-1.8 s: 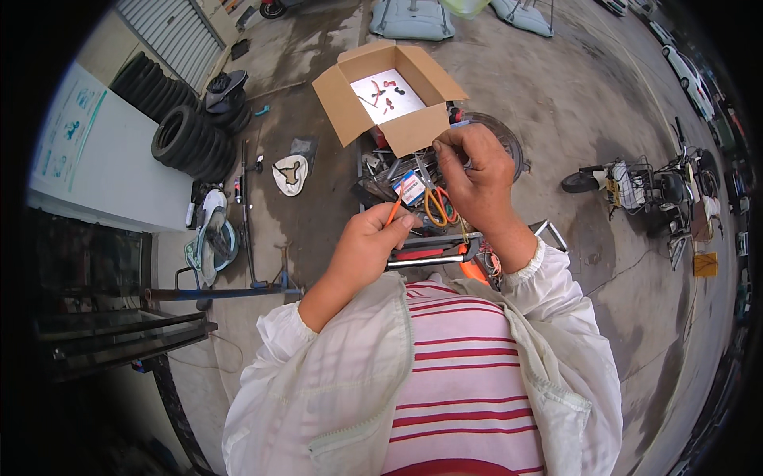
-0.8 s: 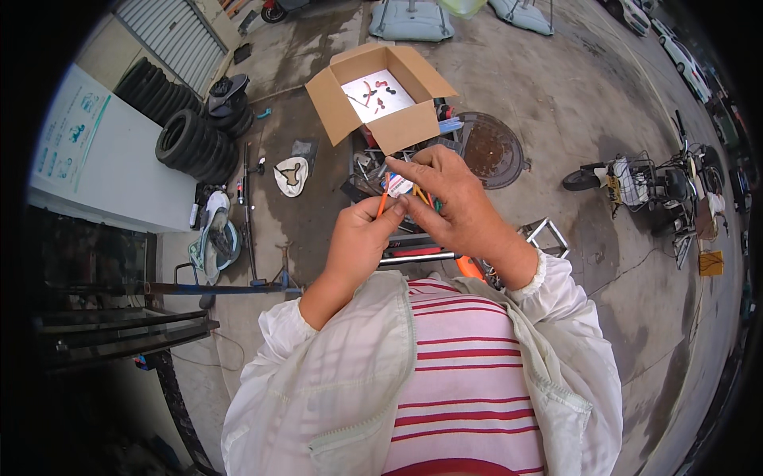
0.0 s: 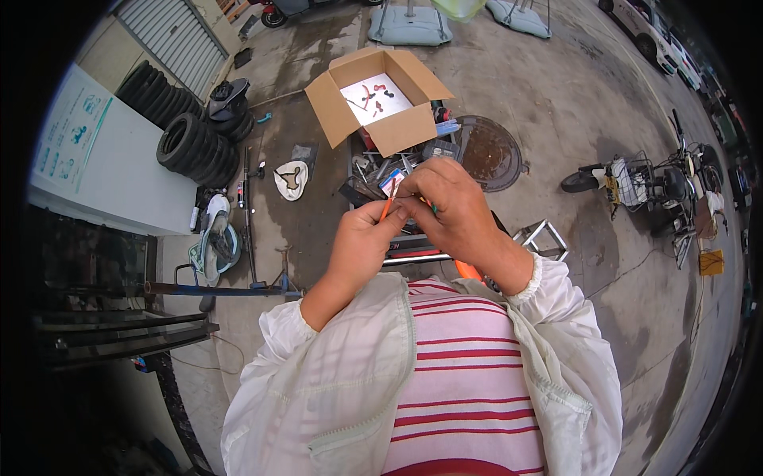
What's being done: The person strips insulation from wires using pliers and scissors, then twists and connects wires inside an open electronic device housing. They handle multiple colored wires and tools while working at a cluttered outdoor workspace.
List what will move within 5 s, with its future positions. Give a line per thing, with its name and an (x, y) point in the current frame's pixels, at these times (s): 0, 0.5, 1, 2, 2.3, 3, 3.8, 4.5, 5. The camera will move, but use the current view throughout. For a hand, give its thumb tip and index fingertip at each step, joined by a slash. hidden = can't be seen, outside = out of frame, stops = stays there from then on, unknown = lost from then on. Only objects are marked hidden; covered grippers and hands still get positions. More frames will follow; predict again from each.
short orange wire with stripped copper ends: (385, 211) (359, 207) (375, 205) (379, 214) (386, 217) (367, 209) (371, 220) (360, 222) (375, 226)
left hand: (405, 209)/(411, 213) (379, 201)/(393, 204) (388, 200)/(401, 208) (403, 214)/(413, 221) (409, 218)/(417, 228) (387, 201)/(399, 207) (395, 219)/(406, 217) (382, 207)/(398, 209) (396, 225)/(410, 227)
right hand: (409, 203)/(407, 191) (474, 136)/(479, 132) (405, 198)/(407, 188) (398, 198)/(400, 192) (418, 163)/(421, 160) (403, 200)/(404, 189) (390, 218)/(389, 202) (416, 213)/(417, 204) (403, 230)/(391, 187)

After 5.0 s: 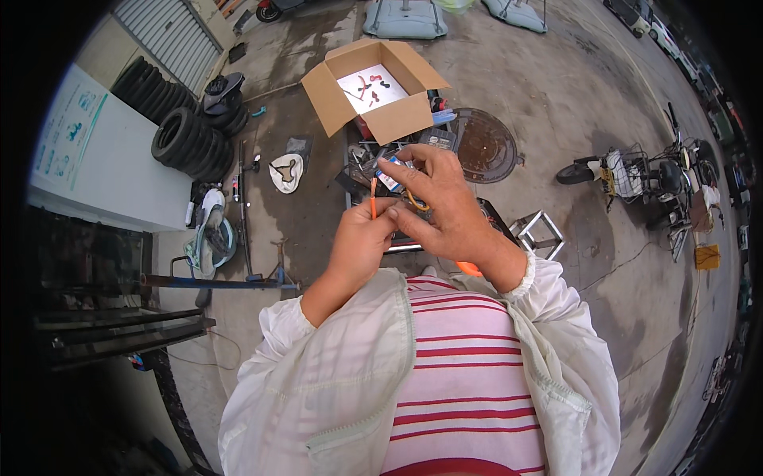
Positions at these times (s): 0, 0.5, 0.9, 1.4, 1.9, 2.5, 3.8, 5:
short orange wire with stripped copper ends: (373, 208) (368, 210) (378, 215) (360, 209) (368, 210) (374, 211) (362, 208) (341, 206)
left hand: (395, 208)/(408, 209) (391, 211)/(406, 204) (404, 217)/(413, 219) (382, 195)/(396, 198) (390, 208)/(402, 206) (397, 212)/(406, 213) (384, 202)/(394, 198) (364, 191)/(378, 195)
right hand: (402, 210)/(390, 166) (393, 216)/(380, 177) (396, 201)/(395, 192) (418, 194)/(419, 188) (394, 208)/(385, 172) (390, 203)/(388, 192) (383, 213)/(372, 184) (435, 158)/(440, 149)

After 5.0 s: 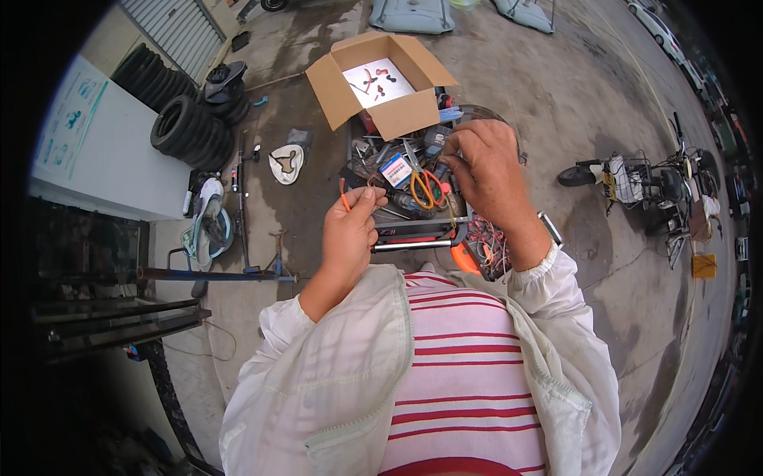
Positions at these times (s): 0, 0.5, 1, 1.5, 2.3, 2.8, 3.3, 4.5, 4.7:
short orange wire with stripped copper ends: (347, 205) (369, 208) (361, 208) (366, 205) (373, 208) (368, 213) (356, 219) (291, 287) (290, 283)
left hand: (371, 190)/(385, 195) (395, 198)/(405, 206) (385, 198)/(397, 204) (390, 194)/(401, 200) (392, 206)/(403, 206) (389, 205)/(399, 210) (377, 206)/(387, 212) (321, 285)/(320, 287) (317, 279)/(320, 285)
right hand: (446, 160)/(453, 152) (406, 189)/(411, 175) (445, 139)/(449, 135) (398, 192)/(404, 187) (388, 202)/(386, 189) (461, 134)/(464, 131) (392, 205)/(392, 198) (298, 279)/(293, 276) (292, 266)/(288, 264)

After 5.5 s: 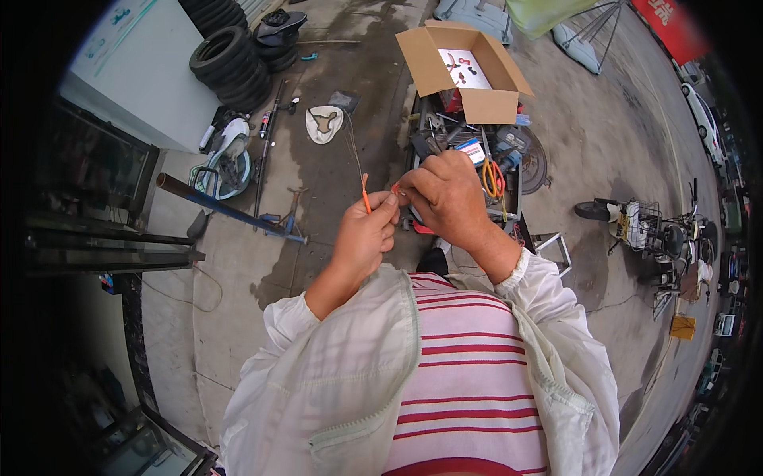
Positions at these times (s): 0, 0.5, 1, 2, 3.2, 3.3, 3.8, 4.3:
short orange wire with stripped copper ends: (367, 203) (400, 215) (414, 212) (432, 218) (406, 205) (406, 204) (413, 207) (394, 200)
left hand: (391, 195)/(401, 202) (423, 210)/(426, 219) (438, 210)/(442, 219) (447, 218)/(446, 223) (428, 201)/(437, 204) (421, 204)/(432, 200) (427, 207)/(436, 210) (415, 190)/(425, 199)
right hand: (410, 193)/(410, 186) (429, 167)/(427, 154) (496, 140)/(495, 140) (464, 186)/(463, 184) (439, 203)/(442, 166) (430, 213)/(426, 175) (433, 200)/(439, 192) (461, 196)/(466, 190)

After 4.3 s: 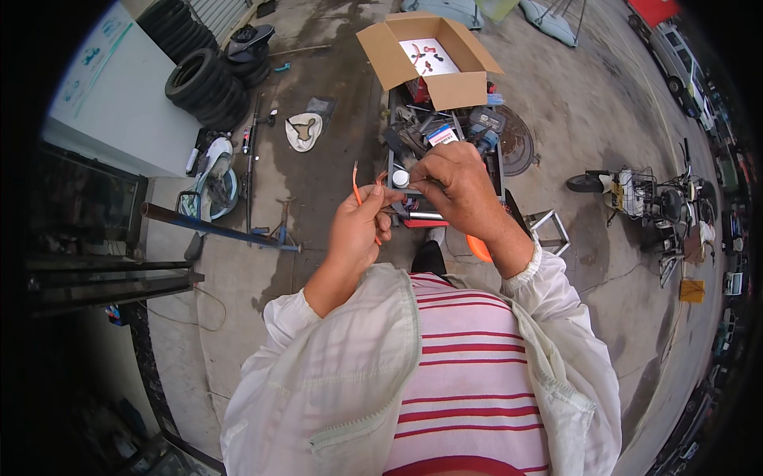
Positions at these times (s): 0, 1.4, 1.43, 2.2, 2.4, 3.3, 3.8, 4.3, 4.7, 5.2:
short orange wire with stripped copper ends: (359, 198) (367, 193) (367, 193) (380, 200) (385, 203) (369, 189) (364, 190) (373, 194) (340, 190) (372, 188)
left hand: (378, 185)/(390, 192) (386, 179)/(400, 186) (388, 181)/(401, 187) (401, 193)/(408, 200) (403, 197)/(408, 204) (391, 180)/(400, 186) (384, 185)/(392, 185) (394, 191)/(400, 196) (361, 175)/(373, 180) (394, 176)/(405, 181)
right hand: (422, 183)/(425, 177) (406, 182)/(407, 178) (406, 180)/(407, 176) (398, 179)/(399, 166) (412, 163)/(414, 160) (403, 174)/(402, 153) (384, 189)/(376, 166) (393, 173)/(397, 163) (444, 146)/(449, 138) (415, 172)/(418, 161)

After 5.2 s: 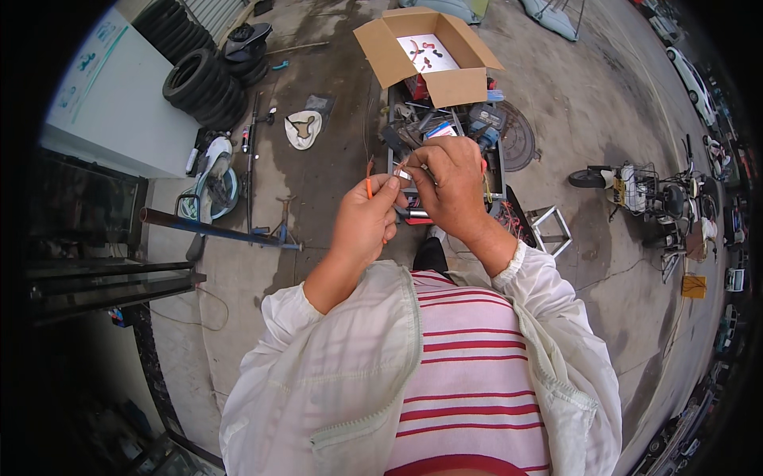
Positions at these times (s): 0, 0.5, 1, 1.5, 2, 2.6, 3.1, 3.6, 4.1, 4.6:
short orange wire with stripped copper ends: (370, 190) (389, 199) (376, 196) (402, 195) (409, 196) (409, 203) (371, 191) (381, 195) (376, 198) (347, 196)
left hand: (392, 178)/(403, 183) (411, 191)/(417, 201) (398, 181)/(411, 189) (424, 184)/(430, 191) (424, 192)/(433, 199) (425, 199)/(430, 208) (390, 179)/(401, 188) (403, 188)/(410, 196) (396, 193)/(398, 199) (369, 182)/(380, 190)
right hand: (414, 174)/(416, 163) (416, 157)/(410, 148) (453, 161)/(452, 159) (435, 182)/(433, 176) (432, 200)/(429, 169) (429, 192)/(435, 186) (466, 179)/(470, 171) (419, 189)/(426, 176) (396, 179)/(394, 172) (452, 133)/(451, 134)

